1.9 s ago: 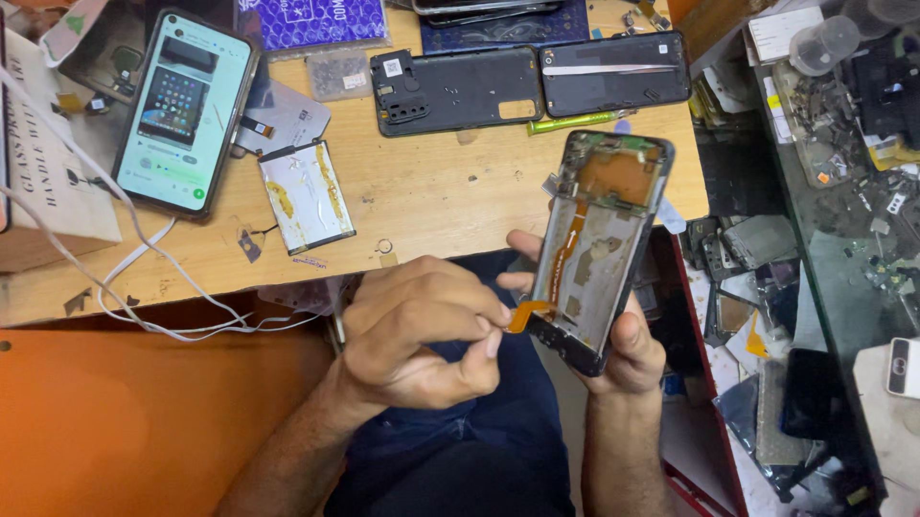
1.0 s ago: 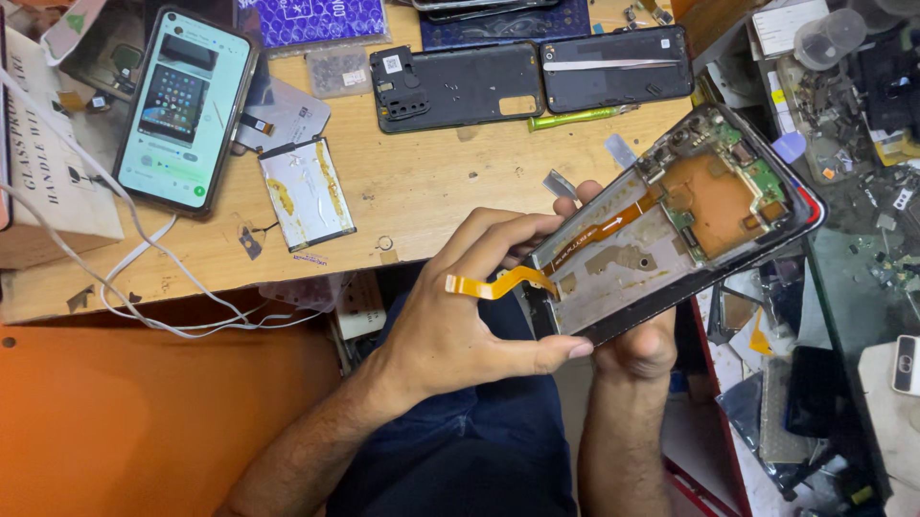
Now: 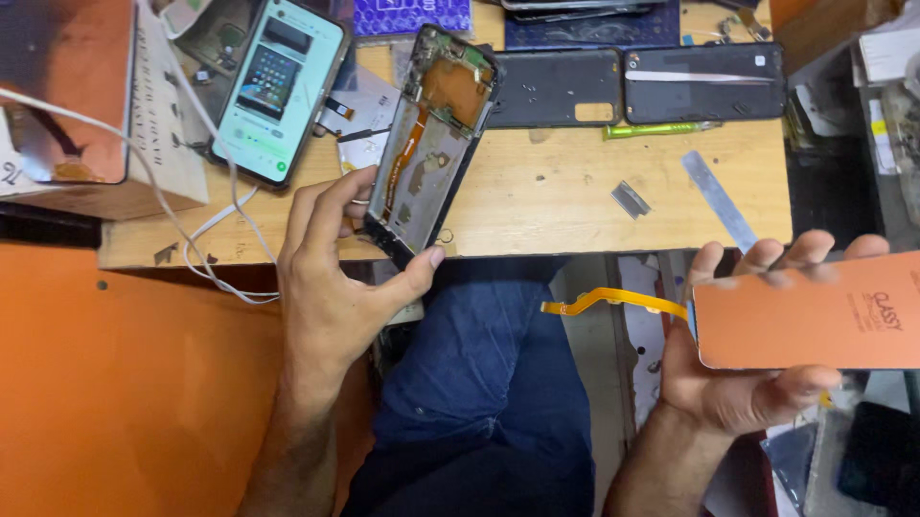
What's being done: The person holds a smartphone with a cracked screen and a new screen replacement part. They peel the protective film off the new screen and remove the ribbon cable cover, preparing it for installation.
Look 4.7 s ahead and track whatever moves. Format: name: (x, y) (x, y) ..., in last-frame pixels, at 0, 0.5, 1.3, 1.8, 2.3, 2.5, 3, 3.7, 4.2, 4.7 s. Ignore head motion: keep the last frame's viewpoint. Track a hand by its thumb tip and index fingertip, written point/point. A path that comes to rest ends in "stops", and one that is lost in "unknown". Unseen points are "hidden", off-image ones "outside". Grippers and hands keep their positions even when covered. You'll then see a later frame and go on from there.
opened phone chassis: (428, 146) (391, 160) (382, 151) stops
replacement screen with orange ribbon cable: (819, 313) (810, 331) (575, 315) (550, 288) (527, 279) (516, 273) (503, 257) stops
small grey razor blade: (630, 200) (630, 200) (630, 200) (630, 200) (633, 187) (613, 183) (580, 175) (571, 173) stops
small blue protective film tab: (691, 319) (637, 315) (608, 236) (593, 196) (573, 193) (557, 185) (544, 174) stops
left hand: (433, 258)/(370, 174) (411, 231)/(337, 171) (532, 217)/(543, 208) (586, 209)/(585, 203) (569, 201)/(572, 200) (558, 196)/(560, 194) (546, 187)/(552, 184) stops
right hand: (817, 385)/(850, 276) (723, 384)/(789, 280) (516, 410)/(624, 323) (565, 346)/(574, 291) (634, 199)/(654, 184) (623, 190)/(639, 183) (587, 186)/(602, 164) (582, 183)/(596, 163) stops

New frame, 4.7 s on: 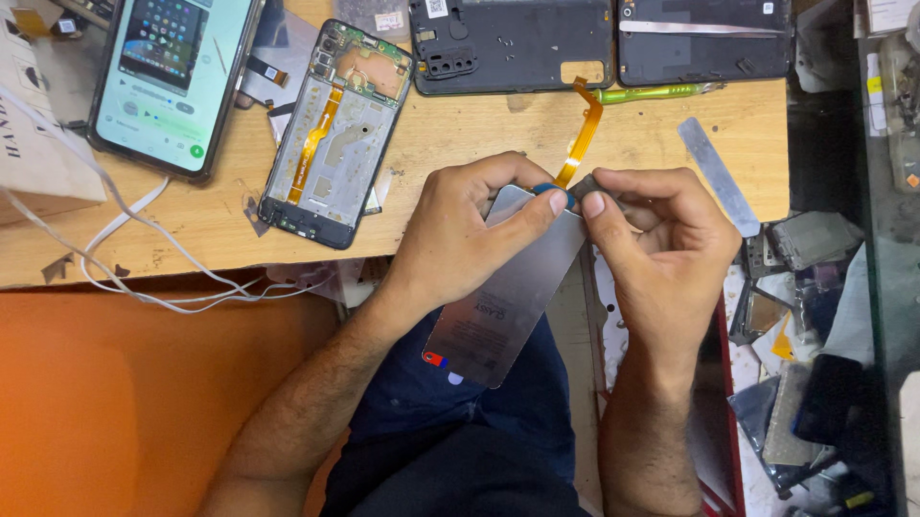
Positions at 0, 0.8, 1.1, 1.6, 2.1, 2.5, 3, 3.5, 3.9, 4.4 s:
replacement screen with orange ribbon cable: (503, 289) (500, 298) (498, 302) (504, 299) (514, 303) (519, 299) (519, 298) (539, 331) (579, 385) (550, 493)
small grey razor blade: (584, 188) (592, 214) (590, 217) (594, 204) (602, 195) (615, 193) (681, 175) (755, 154) stops
small blue protective film tab: (553, 192) (552, 195) (558, 191) (564, 184) (562, 192) (571, 193) (644, 167) (732, 135) stops
left hand: (559, 203)/(555, 199) (554, 212)/(555, 202) (554, 212)/(558, 204) (547, 214)/(549, 189) (567, 230)/(562, 190) (571, 229)/(563, 188) (568, 221)/(561, 182) (585, 261)/(582, 220) (611, 345)/(607, 296) (550, 470)/(570, 459)
right hand: (595, 198)/(611, 176) (576, 216)/(599, 193) (576, 211)/(588, 202) (570, 209)/(584, 187) (573, 203)/(606, 149) (604, 213)/(633, 165) (730, 311)/(722, 288) (778, 213)/(813, 170) (610, 350)/(625, 303) (578, 461)/(578, 411)

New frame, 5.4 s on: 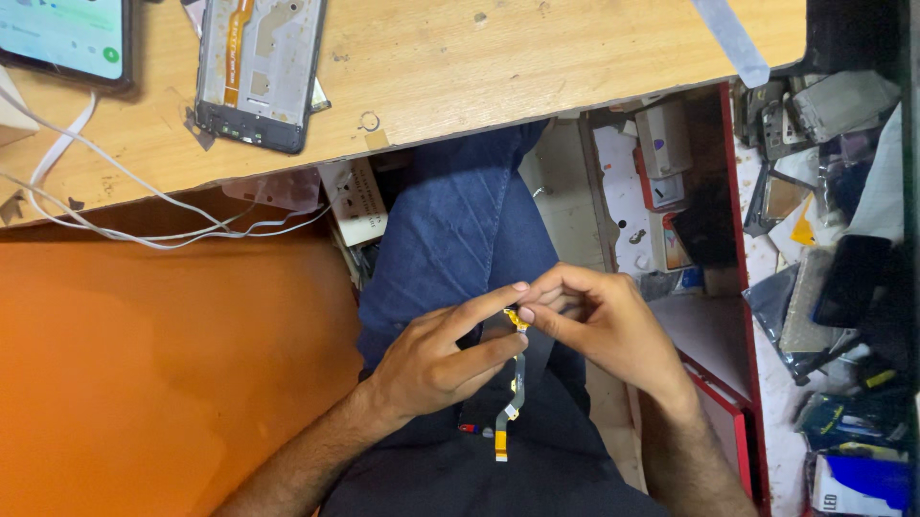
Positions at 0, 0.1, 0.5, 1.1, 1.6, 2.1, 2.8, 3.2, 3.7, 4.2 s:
opened phone chassis: (263, 40) (263, 40) (263, 40) (263, 40) (263, 40) (263, 40) outside outside outside outside
replacement screen with orange ribbon cable: (506, 373) (505, 372) (500, 368) (503, 293) (585, 288) (586, 234) (668, 176) (696, 137) (713, 35) (600, 41)
left hand: (514, 353)/(514, 341) (515, 352)/(516, 339) (505, 347)/(500, 303) (498, 294)/(508, 268) (502, 310)/(503, 291) (397, 135)/(363, 56) outside outside outside outside
right hand: (527, 311)/(522, 300) (529, 312)/(525, 299) (531, 312)/(530, 289) (568, 269)/(564, 229) (617, 285)/(589, 290) (597, 206)/(532, 238) (749, 166)/(623, 136) (707, 234)/(626, 91) (639, 231)/(621, 22) (513, 210)/(603, 41)

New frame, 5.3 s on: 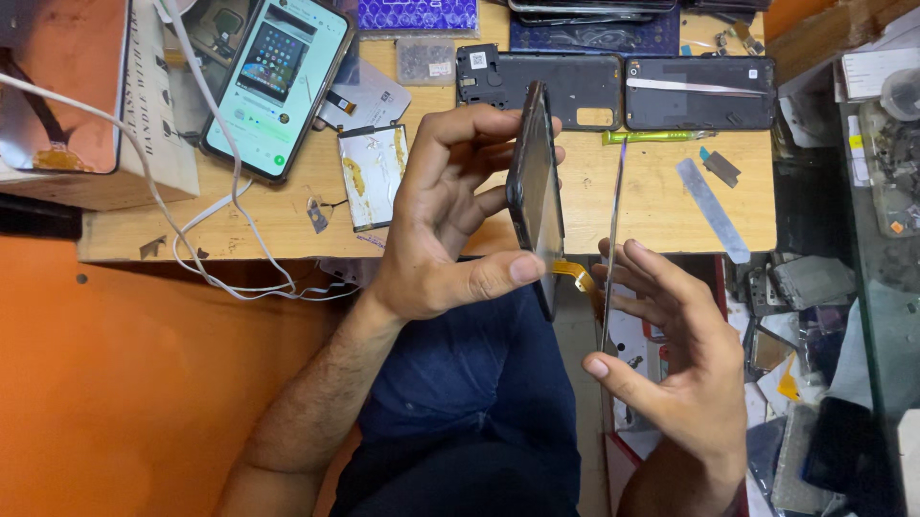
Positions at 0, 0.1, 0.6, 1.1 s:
opened phone chassis: (538, 198) (537, 196) (545, 222) (549, 223)
replacement screen with orange ribbon cable: (612, 247) (621, 245) (603, 232) (581, 227)
left hand: (532, 267)/(502, 133) (535, 268)/(500, 136) (536, 286)/(511, 158) (548, 287)/(529, 135)
right hand: (584, 360)/(638, 246) (590, 359)/(646, 246) (574, 349)/(618, 241) (557, 347)/(597, 233)

